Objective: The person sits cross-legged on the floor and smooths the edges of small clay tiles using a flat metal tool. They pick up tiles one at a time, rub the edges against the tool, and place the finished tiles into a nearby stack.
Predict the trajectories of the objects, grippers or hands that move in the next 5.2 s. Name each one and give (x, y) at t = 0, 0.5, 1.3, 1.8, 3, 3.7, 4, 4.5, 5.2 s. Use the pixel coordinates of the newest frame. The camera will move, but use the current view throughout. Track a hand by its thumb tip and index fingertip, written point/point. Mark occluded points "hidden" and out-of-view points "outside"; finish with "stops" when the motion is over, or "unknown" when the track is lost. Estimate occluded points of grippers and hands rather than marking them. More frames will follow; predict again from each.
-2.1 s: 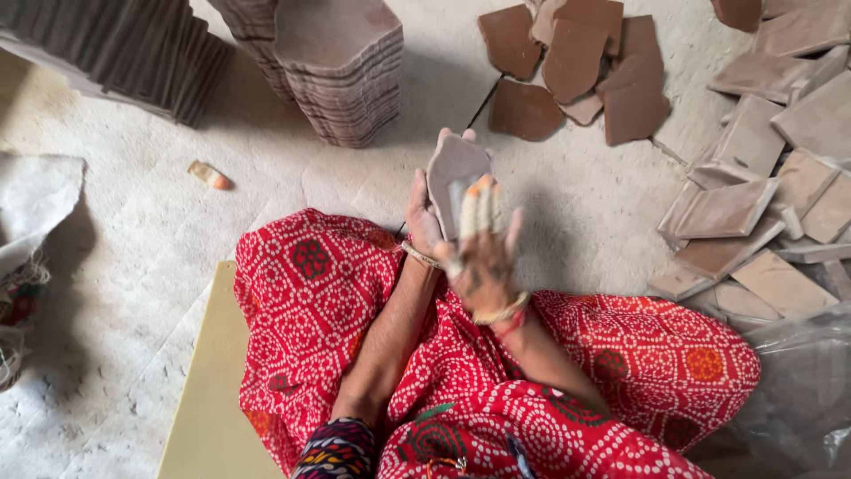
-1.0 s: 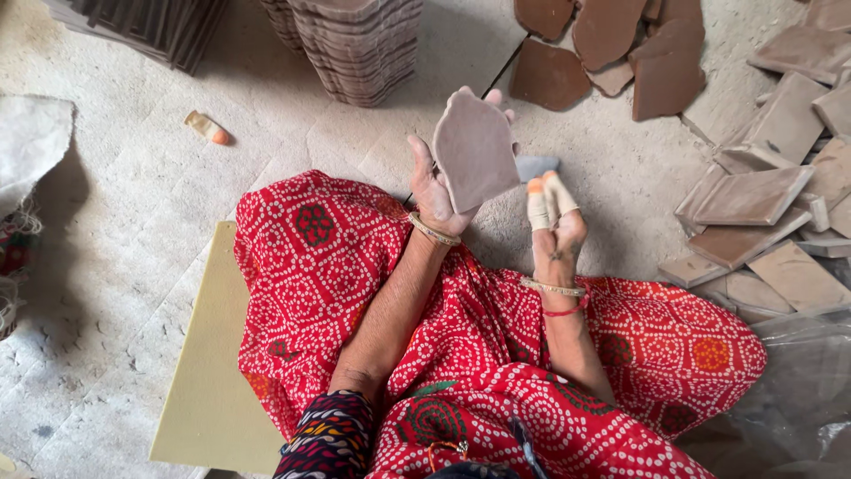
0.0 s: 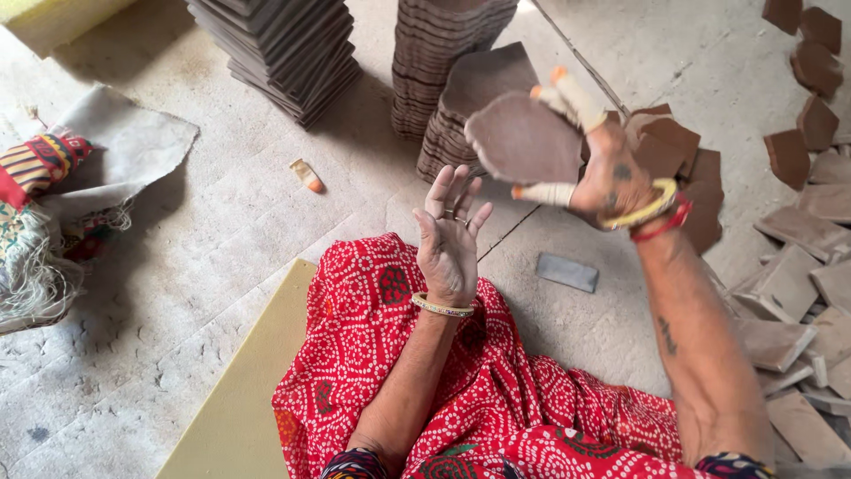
dusty pale arch-shaped clay tile: (525, 141) (503, 83) (490, 91) stops
flat rectangular metal tool: (568, 273) (568, 273) (568, 273) (560, 315) outside (540, 428) (539, 404) (612, 344) (579, 325)
brown arch-shaped clay tile: (591, 206) (591, 206) (591, 206) (591, 206) (591, 206) (591, 206) (591, 206) (591, 206) (602, 238)
left hand: (412, 209)/(448, 170) (406, 192)/(445, 166) (417, 196)/(450, 182) (493, 241)/(493, 238) outside/(505, 468) (526, 415)/(529, 400) (497, 395)/(501, 385) (562, 329)/(563, 319) (611, 271)/(610, 218)
right hand: (521, 201)/(562, 78) (513, 137)/(511, 16) (569, 192)/(589, 166) (561, 338)/(565, 318) outside outside (592, 470)/(587, 452) (659, 372)/(655, 360) (615, 327)/(615, 319)

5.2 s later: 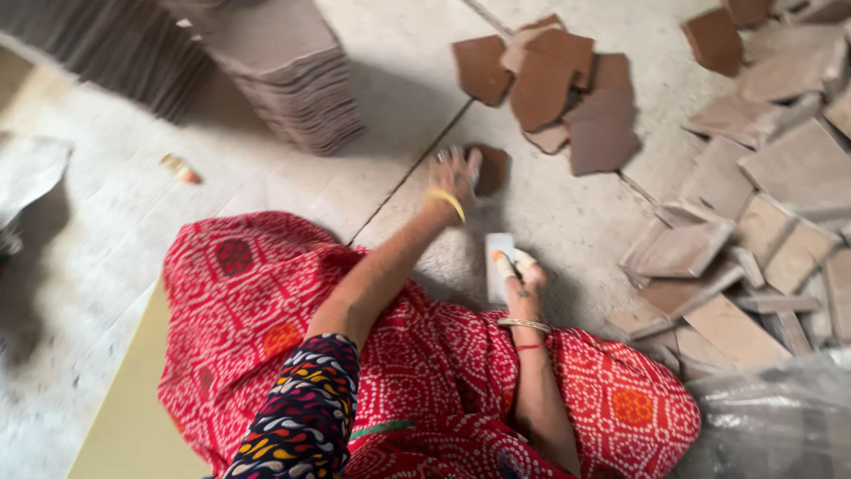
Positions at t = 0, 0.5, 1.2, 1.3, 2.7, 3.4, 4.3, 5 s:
flat rectangular metal tool: (500, 266) (494, 272) (492, 273) (492, 273) (487, 272) (458, 281) (461, 221) (462, 191)
brown arch-shaped clay tile: (484, 169) (472, 200) (472, 200) (472, 200) (472, 200) (472, 200) (464, 200) (462, 197)
left hand: (490, 201)/(476, 144) (338, 91)/(325, 36) (320, 62)/outside (321, 71)/outside (421, 122)/(427, 80) (456, 253)/(457, 251) (438, 228)/(434, 189) (433, 227)/(437, 189)
right hand: (501, 257)/(504, 250) (496, 263)/(497, 256) (500, 272)/(497, 256) (498, 271)/(494, 258) (489, 265)/(490, 257) (464, 280)/(460, 268) (455, 258)/(461, 224) (454, 216)/(455, 191)

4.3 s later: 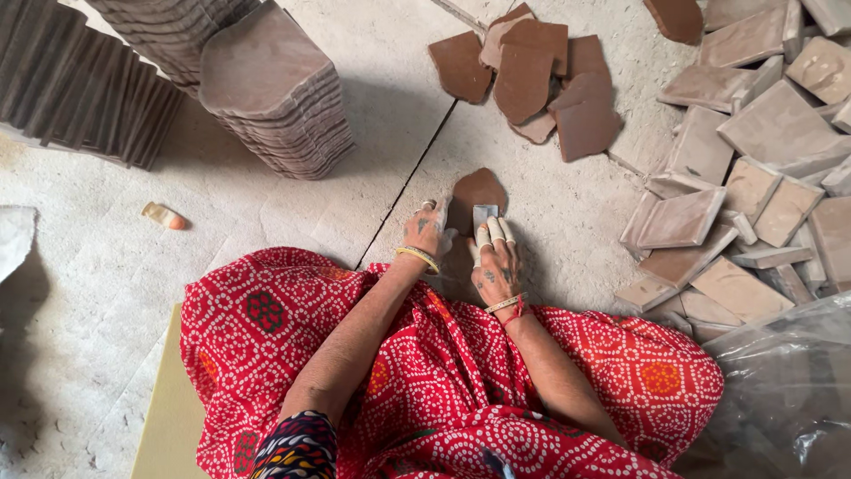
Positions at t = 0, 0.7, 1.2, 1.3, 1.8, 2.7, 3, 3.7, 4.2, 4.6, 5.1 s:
flat rectangular metal tool: (485, 225) (483, 196) (483, 170) (471, 181) (464, 178) (488, 203) (483, 188) (465, 183) (496, 165) (489, 200) (522, 211)
left hand: (456, 232)/(447, 195) (451, 233)/(450, 194) (447, 228)/(437, 200) (445, 222)/(434, 198) (448, 225)/(431, 197) (452, 225)/(447, 187) (452, 223)/(446, 182) (448, 222)/(437, 186) (450, 221)/(436, 186) (450, 221)/(439, 186) (458, 195)/(509, 184)
right hand: (481, 260)/(482, 227) (476, 220)/(472, 196) (465, 202)/(465, 187) (461, 193)/(461, 169) (459, 192)/(445, 171) (476, 210)/(480, 187) (479, 210)/(472, 182) (466, 188)/(466, 170) (488, 202)/(485, 190) (488, 230)/(488, 213) (527, 234)/(528, 211)

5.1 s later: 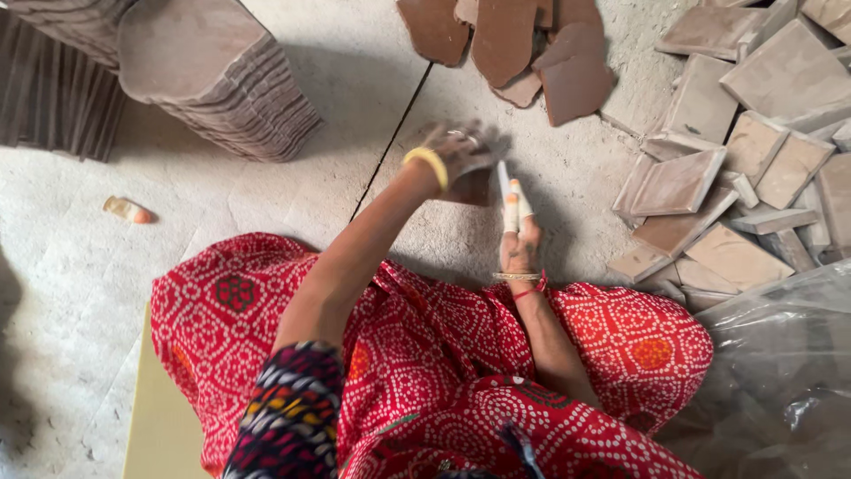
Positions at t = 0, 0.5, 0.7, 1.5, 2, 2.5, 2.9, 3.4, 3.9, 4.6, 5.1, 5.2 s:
flat rectangular metal tool: (504, 186) (485, 210) (445, 217) (427, 182) (451, 205) (460, 197) (468, 183) (445, 199) (424, 181) (442, 163) (454, 214) (466, 179)
brown arch-shaped clay tile: (471, 176) (446, 204) (448, 202) (445, 199) (449, 199) (448, 200) (448, 199) (446, 199) (433, 193) (449, 189) stops
left hand: (437, 171)/(490, 156) (422, 226)/(409, 182) (421, 234)/(405, 178) (427, 233)/(403, 154) (437, 236)/(424, 157) (430, 240)/(423, 159) (429, 239)/(423, 160) (430, 234)/(406, 154) (424, 223)/(389, 142) (436, 227)/(403, 145) (429, 238)/(422, 156) (429, 236)/(423, 157)
right hand: (509, 210)/(510, 186) (488, 241)/(487, 211) (449, 244)/(445, 228) (432, 206)/(424, 188) (451, 223)/(447, 202) (456, 219)/(454, 195) (454, 225)/(452, 202) (453, 216)/(435, 197) (416, 211)/(400, 185) (434, 206)/(421, 179) (450, 221)/(452, 207) (458, 220)/(460, 209)

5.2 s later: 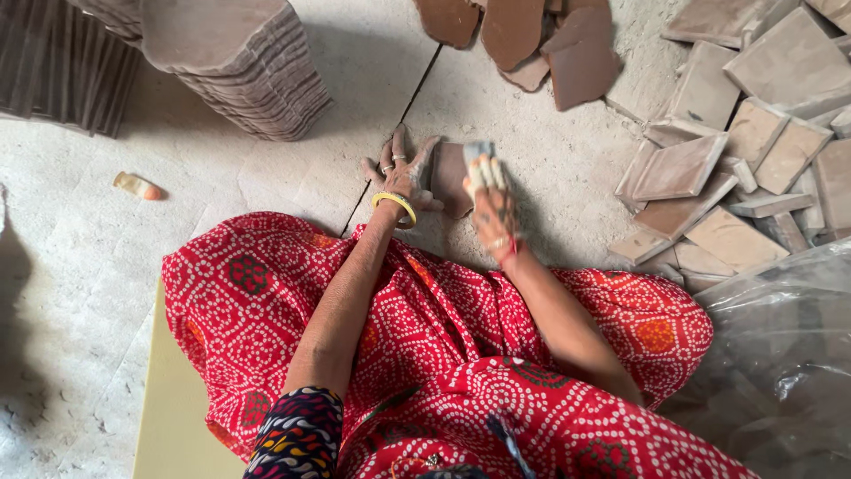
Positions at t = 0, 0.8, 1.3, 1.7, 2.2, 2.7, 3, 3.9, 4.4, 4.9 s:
flat rectangular metal tool: (480, 161) (460, 181) (444, 146) (432, 154) (437, 204) (426, 214) (431, 192) (421, 169) (418, 171) (444, 189)
brown arch-shaped clay tile: (459, 177) (459, 171) (459, 171) (459, 171) (457, 168) (444, 192) (427, 182) (420, 195) (418, 197) (425, 195)
left hand: (441, 217)/(437, 139) (431, 181)/(413, 123) (359, 137)/(356, 121) (364, 125)/(363, 115) (440, 131)/(437, 107) (451, 170)/(439, 162) (401, 148)/(421, 147) (375, 159)/(426, 160) (372, 164)/(414, 164) (384, 156)/(433, 162)
right hand: (471, 201)/(472, 191) (470, 190)/(467, 164) (454, 202)/(433, 184) (445, 184)/(429, 162) (442, 231)/(439, 211) (437, 239)/(430, 219) (438, 216)/(437, 193) (428, 213)/(421, 197) (429, 210)/(424, 199) (441, 218)/(436, 198)

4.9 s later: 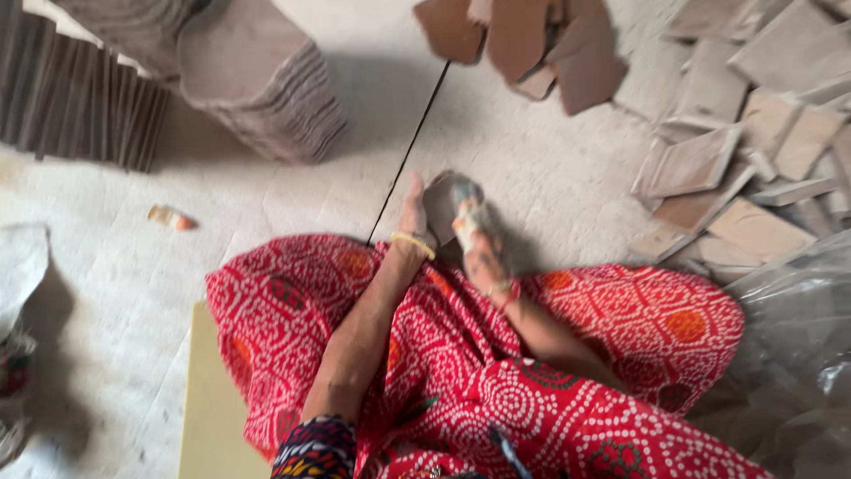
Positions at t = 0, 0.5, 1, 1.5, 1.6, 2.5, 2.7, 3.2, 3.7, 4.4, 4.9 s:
flat rectangular metal tool: (467, 200) (464, 185) (432, 182) (417, 168) (406, 188) (448, 157) (455, 149) (417, 161) (401, 171) (440, 157) (415, 164)
brown arch-shaped clay tile: (448, 206) (442, 193) (439, 184) (442, 190) (440, 185) (427, 174) (430, 174) (455, 176) (443, 171) (450, 175) (457, 177)
left hand: (408, 172)/(455, 174) (397, 159)/(449, 158) (401, 151)/(451, 148) (396, 151)/(450, 145) (395, 150)/(448, 143) (372, 157)/(435, 131) (371, 152)/(432, 127) (396, 147)/(442, 129) (388, 150)/(432, 125) (388, 147)/(439, 125) (418, 157)/(446, 141)
right hand: (466, 228)/(460, 209) (460, 222)/(458, 199) (427, 220)/(435, 184) (411, 220)/(412, 188) (410, 227)/(411, 188) (434, 207)/(434, 196) (433, 206)/(439, 185) (418, 218)/(424, 174) (417, 214)/(425, 191) (430, 211)/(432, 200) (420, 210)/(429, 167)

